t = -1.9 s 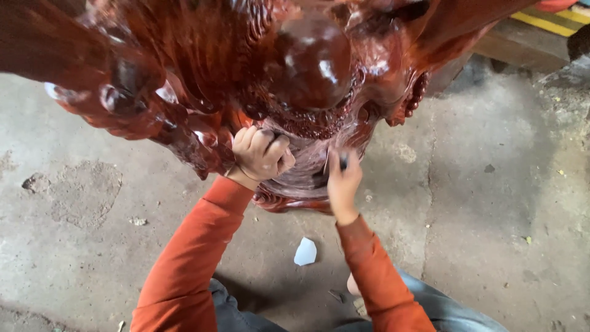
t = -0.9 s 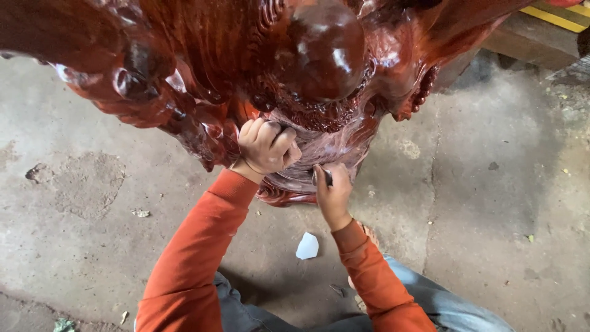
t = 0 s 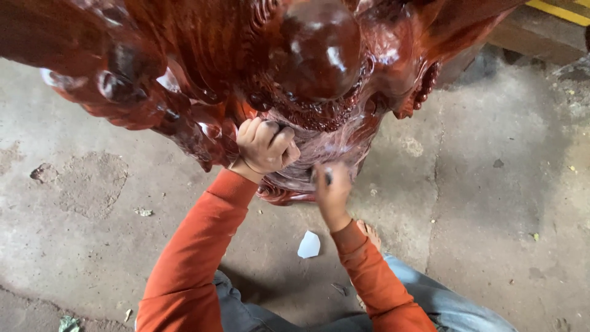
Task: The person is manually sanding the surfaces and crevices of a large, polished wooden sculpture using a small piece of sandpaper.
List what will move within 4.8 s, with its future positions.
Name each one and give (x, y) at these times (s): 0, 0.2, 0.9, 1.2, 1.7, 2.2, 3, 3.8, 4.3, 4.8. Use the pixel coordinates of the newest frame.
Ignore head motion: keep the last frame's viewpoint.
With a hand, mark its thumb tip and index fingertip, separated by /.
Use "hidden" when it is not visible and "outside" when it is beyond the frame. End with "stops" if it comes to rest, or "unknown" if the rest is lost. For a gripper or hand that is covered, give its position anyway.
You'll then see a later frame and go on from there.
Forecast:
small folded piece of sandpaper: (325, 177) (327, 174) (337, 168) (337, 171) (341, 167) (365, 145) (336, 159) (351, 148) (366, 123) (354, 112)
left hand: (290, 140)/(288, 134) (288, 139)/(288, 135) (288, 139)/(289, 135) (288, 140)/(288, 135) (290, 140)/(289, 135) (290, 143)/(288, 133) (286, 143)/(281, 137) (283, 142)/(279, 137) (281, 142)/(277, 138) (290, 144)/(283, 139)
right hand: (312, 165)/(318, 172) (314, 163)/(324, 170) (323, 159)/(329, 165) (328, 158)/(334, 162) (333, 158)/(338, 166) (351, 135)/(354, 144) (324, 146)/(333, 158) (343, 137)/(348, 149) (358, 114)/(363, 119) (350, 113)/(360, 114)

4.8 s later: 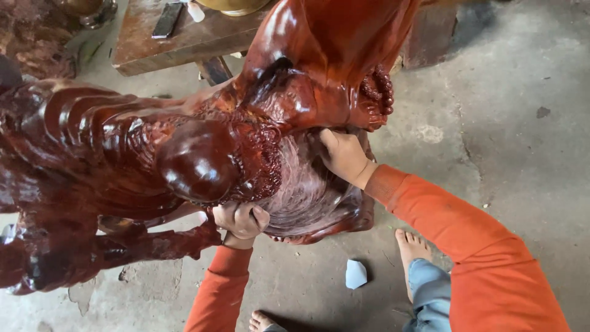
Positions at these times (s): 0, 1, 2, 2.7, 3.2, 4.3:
small folded piece of sandpaper: (322, 145) (321, 144) (323, 143) (318, 148) (316, 151) (308, 161)
right hand: (320, 147)/(327, 145) (319, 143)/(323, 143) (318, 145)/(325, 145) (318, 147)/(324, 151) (315, 153)/(323, 154) (305, 161)/(313, 158)

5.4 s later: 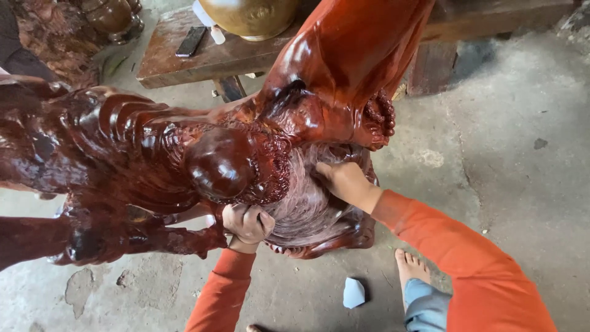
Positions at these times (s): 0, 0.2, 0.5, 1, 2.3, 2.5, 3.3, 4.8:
small folded piece of sandpaper: (318, 174) (322, 168) (317, 173) (315, 178) (326, 162) (323, 155) (313, 157) (323, 153)
right hand: (321, 175)/(323, 175) (322, 173)/(325, 172) (314, 178)/(318, 173) (316, 176)/(318, 175) (320, 170)/(326, 169) (312, 153)/(313, 151) (313, 157)/(310, 149) (325, 151)/(322, 148)

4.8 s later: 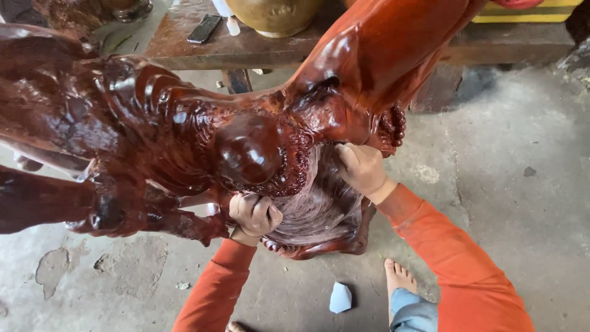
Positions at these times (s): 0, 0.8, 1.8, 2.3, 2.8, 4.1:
small folded piece of sandpaper: (338, 155) (337, 158) (342, 160) (348, 149) (359, 154) (367, 145)
right hand: (340, 153)/(338, 149) (332, 148)/(332, 146) (334, 157)/(337, 161) (353, 140)/(358, 152) (365, 144)/(367, 156) (350, 139)/(364, 141)

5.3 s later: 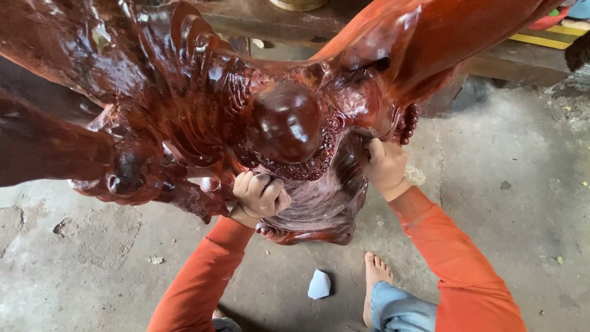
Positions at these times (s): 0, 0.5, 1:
small folded piece of sandpaper: (368, 148) (361, 143) (360, 138)

